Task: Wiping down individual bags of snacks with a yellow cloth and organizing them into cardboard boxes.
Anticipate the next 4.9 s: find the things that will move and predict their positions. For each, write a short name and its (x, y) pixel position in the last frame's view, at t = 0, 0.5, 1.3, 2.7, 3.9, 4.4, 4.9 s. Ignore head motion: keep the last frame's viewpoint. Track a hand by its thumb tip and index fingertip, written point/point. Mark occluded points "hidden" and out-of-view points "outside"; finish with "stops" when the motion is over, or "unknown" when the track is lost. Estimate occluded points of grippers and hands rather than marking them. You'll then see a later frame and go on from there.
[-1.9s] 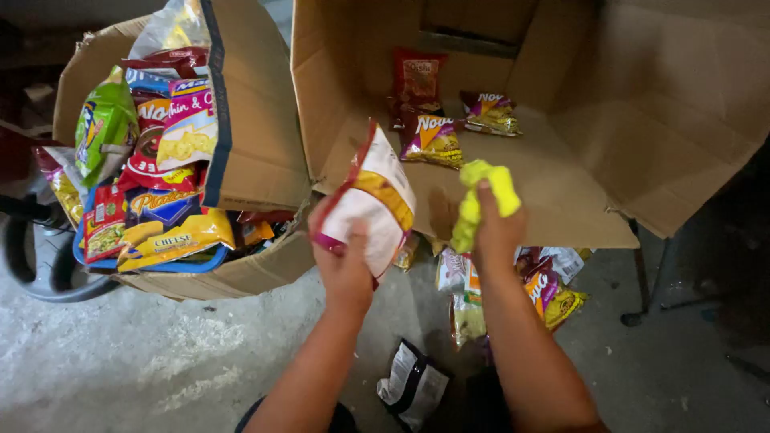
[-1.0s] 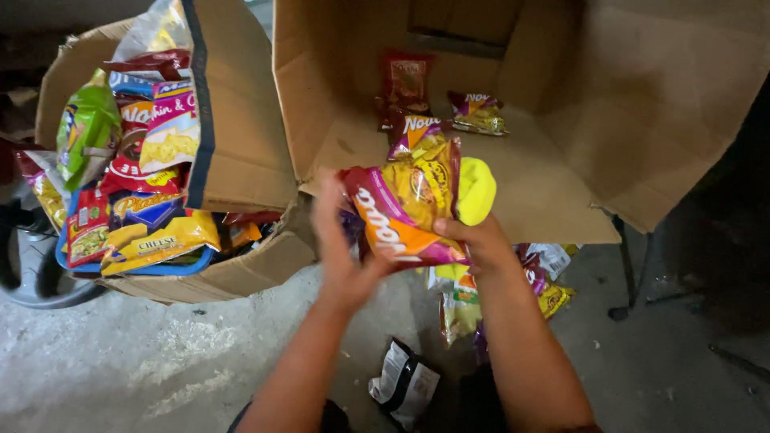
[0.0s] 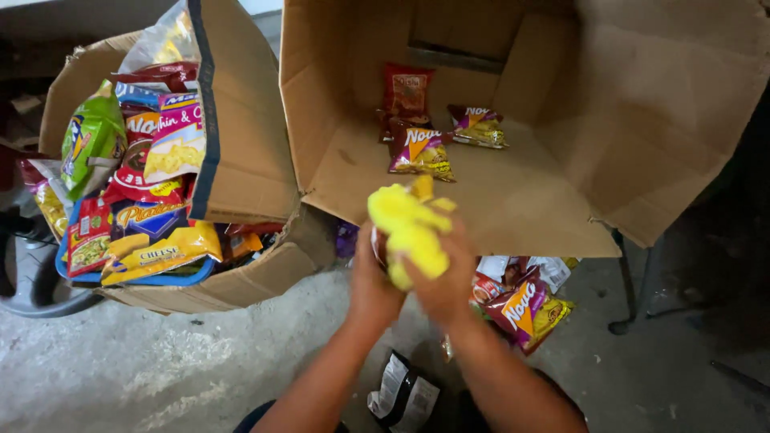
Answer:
yellow cloth: (409, 231) (450, 216) (407, 340) (432, 356) (449, 265) (454, 281) (419, 214)
maroon Nova chip bag: (391, 229) (377, 222) (353, 197) (414, 180) stops
yellow Piattos cheese bag: (403, 393) (403, 393) (403, 393) (403, 393) (409, 387) (407, 282) (379, 222)
left hand: (414, 275)/(395, 224) (413, 255)/(370, 222) (332, 182)/(339, 168) (422, 359)/(442, 324) (414, 369)/(376, 332) (400, 298)/(397, 279) (396, 242)/(380, 203)
right hand: (402, 252)/(416, 222) (438, 228)/(446, 211) (431, 253)/(460, 174) (428, 310)/(424, 300) (437, 263)/(438, 248) (439, 298)/(436, 264) (397, 235)/(422, 199)

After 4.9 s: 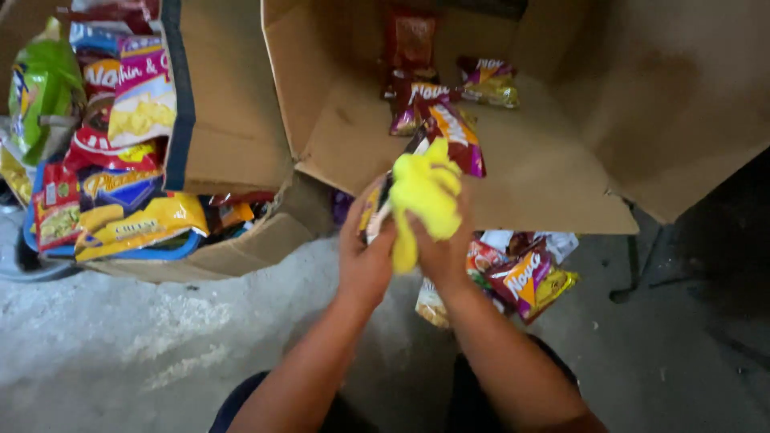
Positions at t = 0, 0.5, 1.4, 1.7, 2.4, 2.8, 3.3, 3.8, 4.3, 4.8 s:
yellow cloth: (425, 198) (404, 215) (475, 198) (464, 209) (458, 188) (404, 217) (404, 249) (379, 332) stops
yellow Piattos cheese bag: (379, 207) (386, 170) (391, 187) (387, 231) (401, 229) (347, 174) (310, 177) (408, 180) (445, 124) (495, 133)
left hand: (398, 226)/(380, 183) (400, 234)/(393, 200) (413, 269)/(394, 187) (341, 242)/(373, 201) (420, 252)/(415, 220) (340, 204)/(345, 184) (309, 188)/(304, 169) (391, 162)/(407, 159) (435, 147)/(447, 132) (461, 220)/(457, 214)
right hand: (399, 219)/(427, 178) (391, 232)/(412, 191) (440, 203)/(448, 174) (442, 226)/(439, 181) (447, 188)/(468, 168) (374, 235)/(402, 208) (398, 255)/(410, 229) (425, 222)/(445, 161) (457, 178)/(464, 130) (480, 167)/(488, 130)

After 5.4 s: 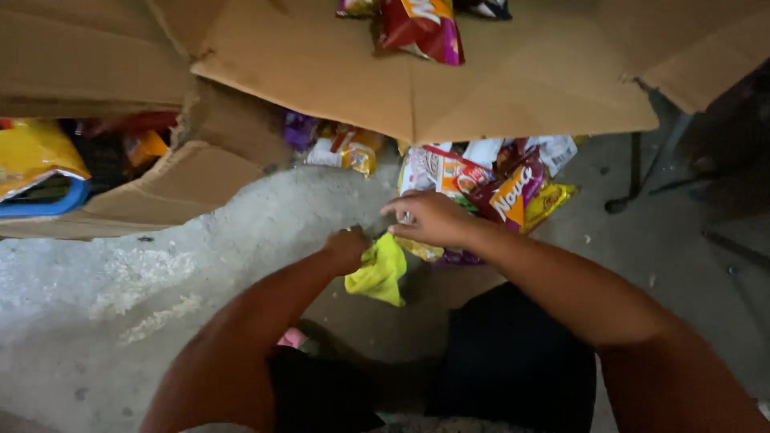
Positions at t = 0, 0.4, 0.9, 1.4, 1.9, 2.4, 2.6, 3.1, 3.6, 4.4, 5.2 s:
yellow cloth: (379, 269) (412, 209) (406, 213) (486, 8) (406, 77) (381, 35) (460, 3) outside hidden outside outside
cream Oishi Cracklings bag: (420, 247) (424, 254) (427, 260) (381, 171) (354, 87) (328, 86) (369, 87) (350, 42) outside outside outside
left hand: (369, 266)/(365, 250) (411, 204)/(402, 181) (423, 244)/(420, 222) (359, 176)/(347, 75) (333, 87)/(367, 47) (314, 82)/outside (341, 89)/outside (381, 88)/outside outside outside outside
right hand: (391, 231)/(387, 216) (430, 192)/(400, 186) (418, 238)/(408, 209) (482, 45)/outside (385, 94)/(384, 63) (352, 113)/outside (391, 85)/(411, 3) (394, 80)/outside outside outside outside

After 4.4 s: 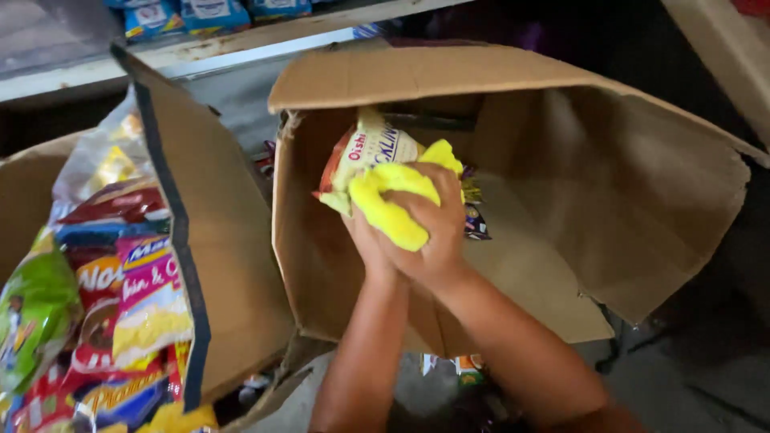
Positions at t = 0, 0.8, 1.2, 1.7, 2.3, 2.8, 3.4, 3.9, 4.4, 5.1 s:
yellow cloth: (397, 198) (575, 213) (581, 292) (619, 284) (490, 315) (509, 300) (571, 167) (566, 256) (577, 319) (691, 323)
cream Oishi Cracklings bag: (367, 156) (503, 195) (535, 220) (593, 219) (468, 204) (475, 194) stops
pink Magic Thin & Crispy bag: hidden hidden hidden hidden hidden hidden (494, 296) (494, 296) (487, 301) (706, 400)
large open cardboard box: (475, 186) (475, 186) (475, 186) (475, 186) (475, 186) (496, 186) (502, 171) (522, 222) (555, 162) (555, 162)
left hand: (361, 187)/(364, 168) (491, 227)/(432, 184) (534, 256)/(522, 209) (581, 277)/(576, 232) (414, 209)/(411, 184) (442, 332)/(441, 311) (425, 253)/(427, 212) (457, 286)/(480, 260) (467, 299)/(478, 270) (612, 361)/(616, 292)
right hand: (379, 222)/(388, 191) (546, 224)/(553, 190) (562, 304)/(569, 277) (638, 290)/(696, 265) (474, 333)/(488, 297) (491, 320)/(472, 302) (537, 195)/(532, 167) (542, 272)/(539, 266) (555, 325)/(574, 313) (685, 325)/(683, 305)

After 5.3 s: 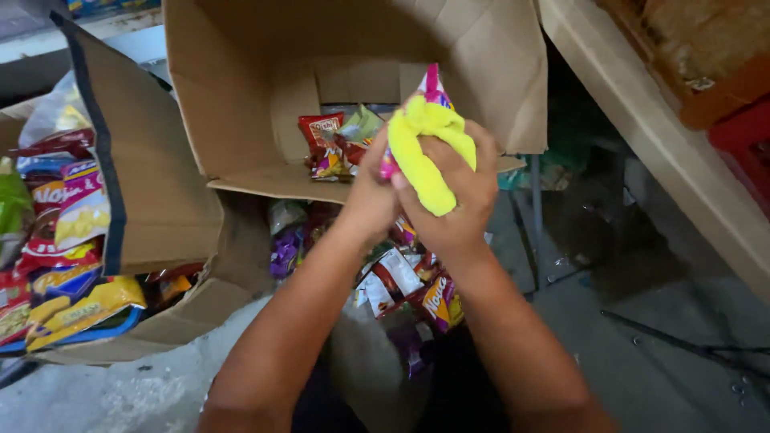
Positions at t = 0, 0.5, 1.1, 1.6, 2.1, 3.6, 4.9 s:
yellow cloth: (430, 147) (360, 141) (403, 128) (424, 131) (346, 156) (424, 196) (421, 242)
pink Magic Thin & Crispy bag: (421, 114) (355, 109) (304, 141) (351, 136) (341, 104) (335, 153) (365, 117)
left hand: (424, 170)/(410, 112) (353, 164)/(349, 127) (309, 158)/(291, 105) (341, 163)/(290, 96) (321, 170)/(336, 142) (319, 158)/(322, 144) (359, 111)/(361, 110)
right hand: (401, 174)/(425, 135) (358, 156)/(369, 116) (385, 134)/(389, 121) (390, 170)/(392, 116) (307, 177)/(321, 135) (406, 200)/(420, 188) (360, 130)/(362, 110)

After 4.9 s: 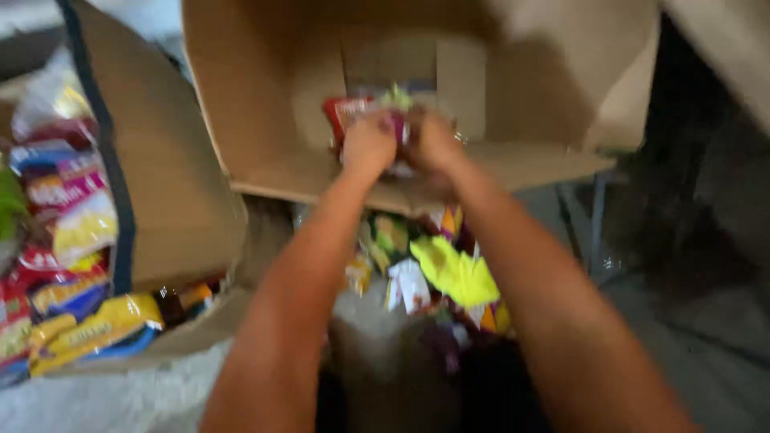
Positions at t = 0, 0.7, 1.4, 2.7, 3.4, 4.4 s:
yellow cloth: (457, 271) (432, 273) (478, 268) (406, 206) (387, 242) (538, 241)
pink Magic Thin & Crispy bag: (398, 130) (404, 134) (412, 141) stops
black and orange Piattos bag: (409, 286) (417, 275) (424, 265) (381, 218) (356, 174) (468, 238)
left hand: (388, 120)/(390, 118) (426, 294)/(436, 269) (416, 296)/(403, 242) (408, 268)/(397, 212) (356, 210)/(395, 206) (402, 257)/(393, 191)
right hand: (391, 143)/(392, 120) (424, 296)/(437, 260) (476, 258)/(476, 254) (402, 202)/(420, 177) (367, 265)/(380, 229) (516, 233)/(501, 193)

